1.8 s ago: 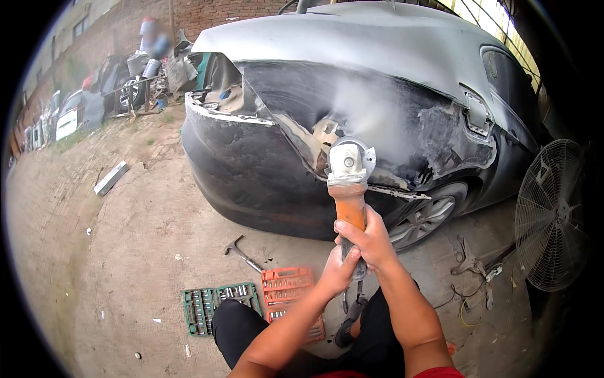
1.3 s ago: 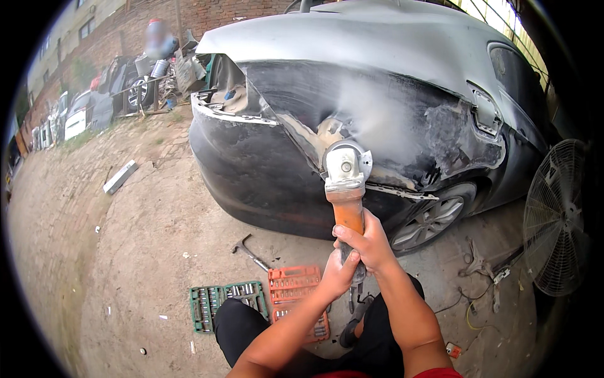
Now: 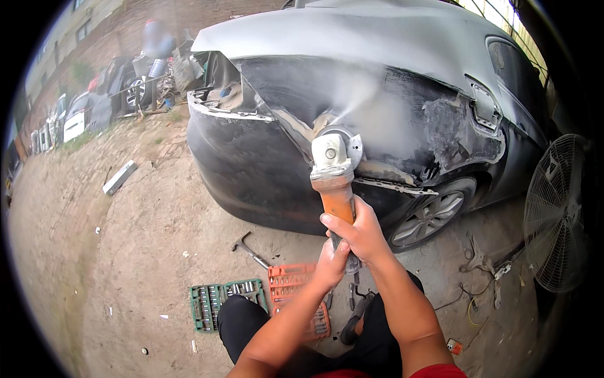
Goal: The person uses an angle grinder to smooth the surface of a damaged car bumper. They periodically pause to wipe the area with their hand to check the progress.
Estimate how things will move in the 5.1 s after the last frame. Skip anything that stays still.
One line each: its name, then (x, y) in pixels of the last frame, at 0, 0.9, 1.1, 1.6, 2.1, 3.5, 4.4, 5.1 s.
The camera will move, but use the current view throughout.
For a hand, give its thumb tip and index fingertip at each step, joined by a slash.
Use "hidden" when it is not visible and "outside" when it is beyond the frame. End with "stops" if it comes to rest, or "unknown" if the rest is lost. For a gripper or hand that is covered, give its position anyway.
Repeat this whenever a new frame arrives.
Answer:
orange angle grinder: (335, 190) (343, 194) (335, 187) (347, 194) (348, 186) (333, 174) (358, 178) (354, 169)
left hand: (345, 242)/(355, 235) (348, 245)/(357, 238) (343, 240)/(357, 235) (351, 244)/(362, 238) (357, 238)/(359, 237) (333, 226)/(343, 227) (367, 232)/(369, 232) (368, 225)/(373, 225)
right hand: (325, 217)/(331, 206) (329, 219)/(334, 210) (325, 215)/(331, 207) (333, 219)/(340, 210) (338, 212)/(339, 204) (329, 205)/(327, 200) (350, 203)/(345, 197) (347, 196)/(346, 194)

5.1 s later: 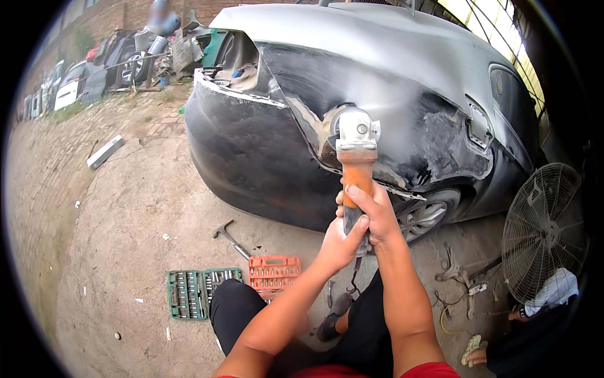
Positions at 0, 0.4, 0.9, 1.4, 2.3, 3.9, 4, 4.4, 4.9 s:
orange angle grinder: (357, 163) (354, 162) (347, 191) (346, 186) (351, 195) (352, 191) (354, 193) (350, 195) (339, 192)
left hand: (365, 219)/(367, 220) (364, 217)/(367, 222) (360, 239)/(363, 238) (355, 234)/(359, 232) (358, 241)/(366, 240) (362, 239)/(364, 240) (362, 240)/(364, 240) (359, 242)/(360, 240) (351, 240)/(354, 236)
right hand: (349, 188)/(346, 186) (348, 187)/(345, 185) (341, 214)/(341, 209) (338, 209)/(338, 203) (341, 216)/(345, 211) (345, 214)/(344, 210) (346, 214)/(345, 211) (342, 217)/(342, 211) (334, 215)/(336, 208)

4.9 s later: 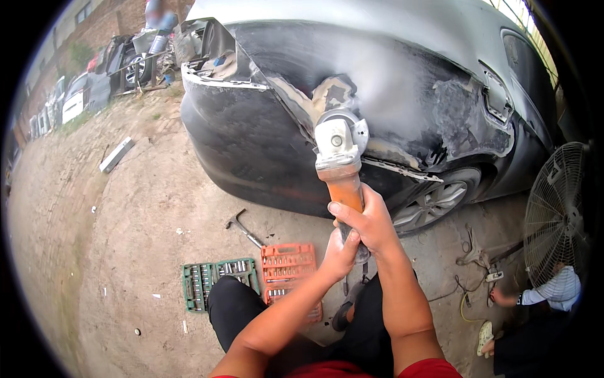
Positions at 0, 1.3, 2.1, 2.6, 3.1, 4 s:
orange angle grinder: (341, 178) (368, 167) (358, 166) (367, 169) (369, 161) (359, 168)
left hand: (356, 232)/(363, 225) (380, 224)/(390, 216) (377, 219)/(383, 211) (379, 226)/(387, 210) (379, 220)/(388, 215) (367, 230)/(391, 220)
right hand: (333, 205)/(338, 195) (356, 193)/(360, 185) (351, 193)/(356, 184) (350, 197)/(358, 187) (355, 192)/(357, 178) (335, 200)/(351, 189)

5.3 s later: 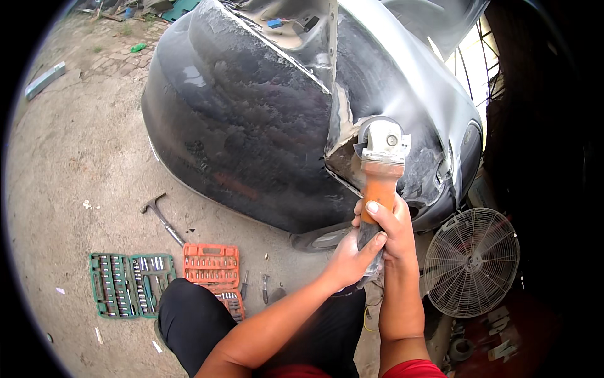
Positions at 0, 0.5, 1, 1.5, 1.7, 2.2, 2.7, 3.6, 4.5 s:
orange angle grinder: (381, 177) (378, 181) (353, 196) (365, 188) (371, 181) (386, 172) (366, 189) (379, 178) (388, 171)
left hand: (382, 235)/(380, 233) (379, 237)/(381, 237) (361, 248)/(364, 241) (372, 241)/(367, 238) (374, 236)/(368, 234) (385, 228)/(375, 226) (371, 240)/(370, 242) (381, 233)/(372, 229) (392, 228)/(394, 228)
right hand: (372, 203)/(365, 195) (367, 208)/(363, 200) (348, 224)/(347, 213) (361, 216)/(351, 201) (366, 209)/(357, 202) (382, 197)/(366, 183) (362, 216)/(355, 204) (377, 204)/(361, 191) (380, 196)/(375, 193)

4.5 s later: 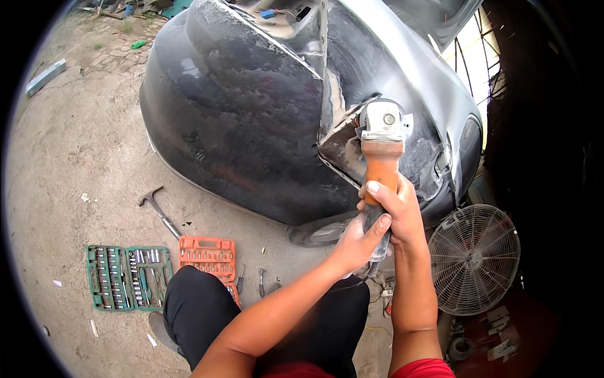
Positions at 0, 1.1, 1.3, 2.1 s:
orange angle grinder: (382, 158) (379, 168) (377, 159) (366, 164)
left hand: (387, 217)/(389, 218) (375, 223)/(360, 221) (375, 217)/(363, 215) (369, 219)/(361, 215)
right hand: (373, 182)/(369, 181) (373, 190)/(358, 178) (373, 182)/(356, 171) (365, 187)/(347, 175)

